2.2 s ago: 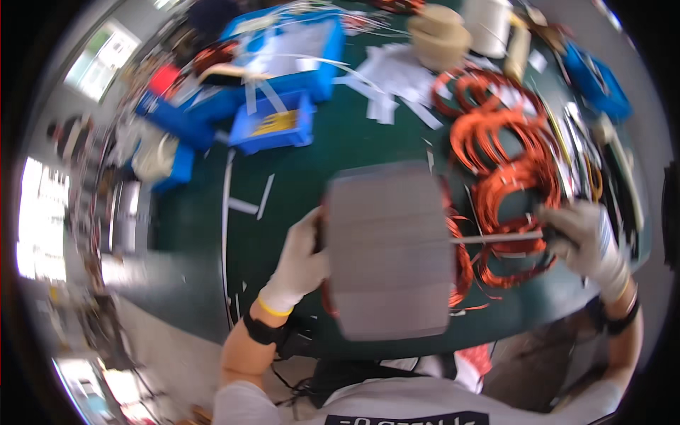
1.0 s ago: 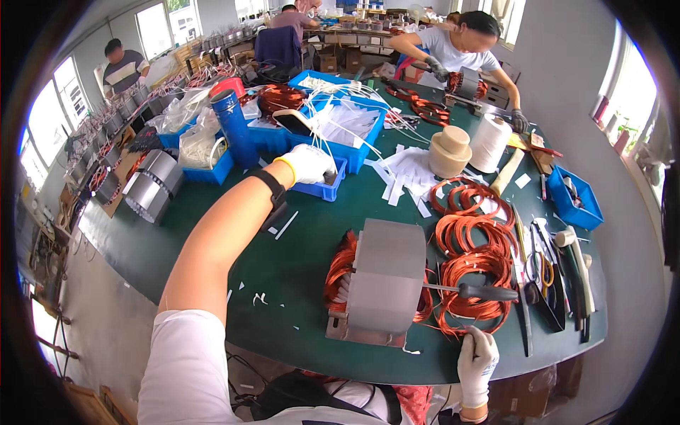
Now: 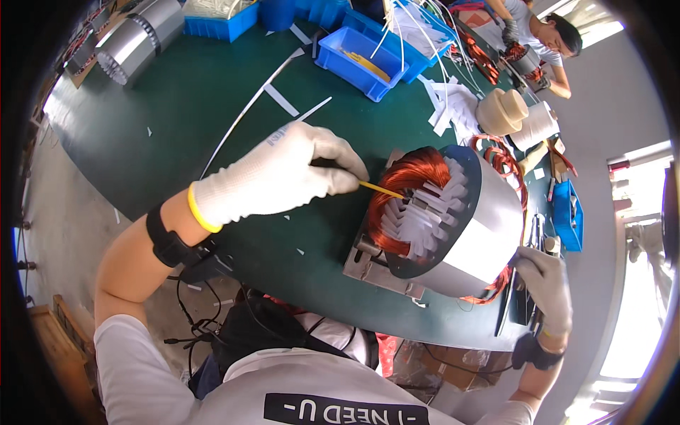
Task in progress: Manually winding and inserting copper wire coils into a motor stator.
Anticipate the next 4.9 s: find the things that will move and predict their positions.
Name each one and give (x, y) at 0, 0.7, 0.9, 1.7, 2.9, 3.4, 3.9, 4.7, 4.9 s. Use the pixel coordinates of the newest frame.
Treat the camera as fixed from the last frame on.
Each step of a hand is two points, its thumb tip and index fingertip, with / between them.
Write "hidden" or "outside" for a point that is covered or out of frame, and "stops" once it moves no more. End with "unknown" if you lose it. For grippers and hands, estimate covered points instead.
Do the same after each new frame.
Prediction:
black-handled metal slot tool: (515, 258) (518, 268) (527, 268) (524, 284) hidden hidden hidden hidden hidden
thin yellow slot wedge: (379, 189) (399, 194) (411, 196) hidden hidden (418, 205) (424, 208) (424, 207) (418, 202)
flat yellow bamboo pushing tool: (528, 220) (528, 220) (528, 220) (528, 220) hidden (356, 174) (389, 198) (388, 193) (386, 187)
left hand: (345, 187)/(354, 180) (384, 190)/(358, 193) (400, 183)/(378, 168) (367, 174)/(379, 162) (446, 264)/(502, 224) (329, 190)/(365, 188) (364, 216)/(389, 200) (359, 217)/(384, 203) (365, 206)/(400, 190)
right hand: (522, 264)/(515, 253) (532, 276)/(526, 272) (542, 278)/(536, 278) (524, 297)/(520, 296) (490, 295)/(505, 278) (487, 209)/(485, 174) (478, 219)/(483, 173) (481, 211)/(486, 174) (480, 207)/(482, 173)

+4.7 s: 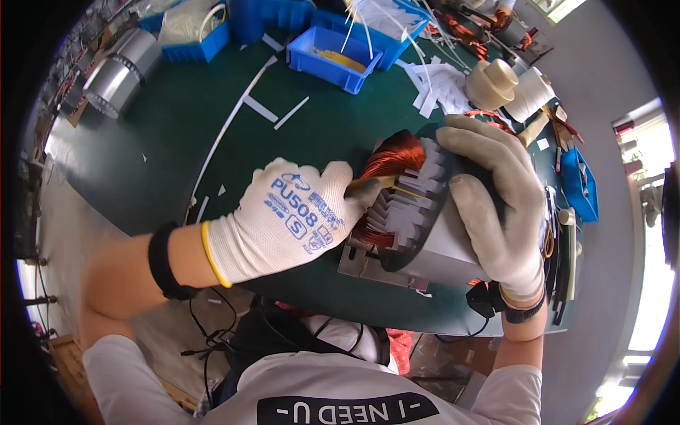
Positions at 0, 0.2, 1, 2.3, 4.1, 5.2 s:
grey motor stator with copper windings: (430, 207) (430, 207) (388, 185) (386, 205) (401, 175) (391, 181)
thin yellow slot wedge: (407, 192) (398, 188) (426, 194) hidden hidden hidden
flat yellow bamboo pushing tool: (370, 184) (365, 178) (272, 146) (272, 146) hidden hidden
white insulation paper strip: hidden hidden hidden hidden (465, 242) (439, 239)
left hand: (337, 212)/(362, 193) (339, 200)/(375, 178) unknown
right hand: (458, 185)/(453, 142) (454, 181)/(449, 141) (441, 220)/(449, 220) (517, 186)/(512, 181) (474, 255)/(471, 250) (446, 248)/(440, 241)

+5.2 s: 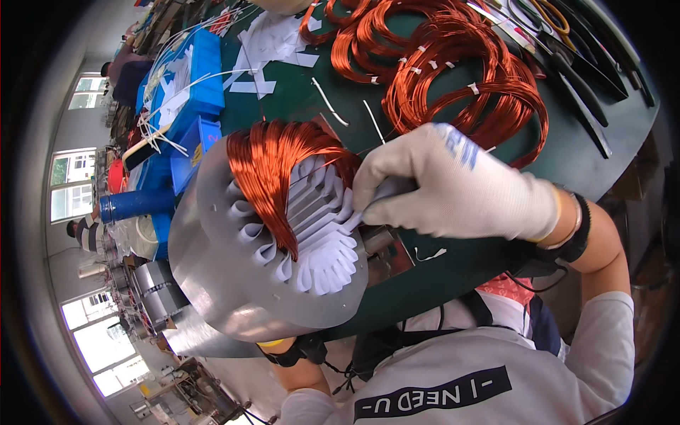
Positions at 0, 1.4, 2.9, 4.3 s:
grey motor stator with copper windings: (266, 228) (266, 228) (272, 223) (278, 214)
left hand: (278, 260)/(269, 245) (294, 335)/(259, 279) unknown
right hand: (374, 217)/(366, 213) (397, 207)/(366, 210) (400, 205)/(341, 177) (355, 169)/(376, 150)

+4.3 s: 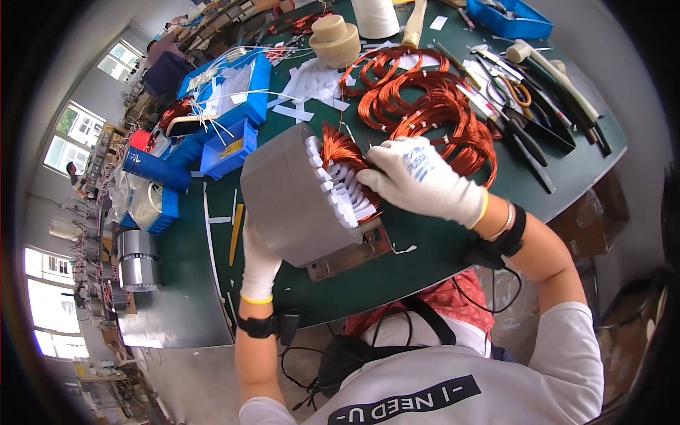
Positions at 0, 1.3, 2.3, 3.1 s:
copper wire coil: (446, 143) (358, 3) (313, 75) (430, 179)
left hand: (280, 217)/(273, 199) outside/(256, 11) (121, 47)/(192, 45) (316, 252)/(339, 308)
right hand: (366, 176)/(381, 169) (384, 186)/(388, 178) (353, 195)/(319, 169) (452, 146)/(450, 85)

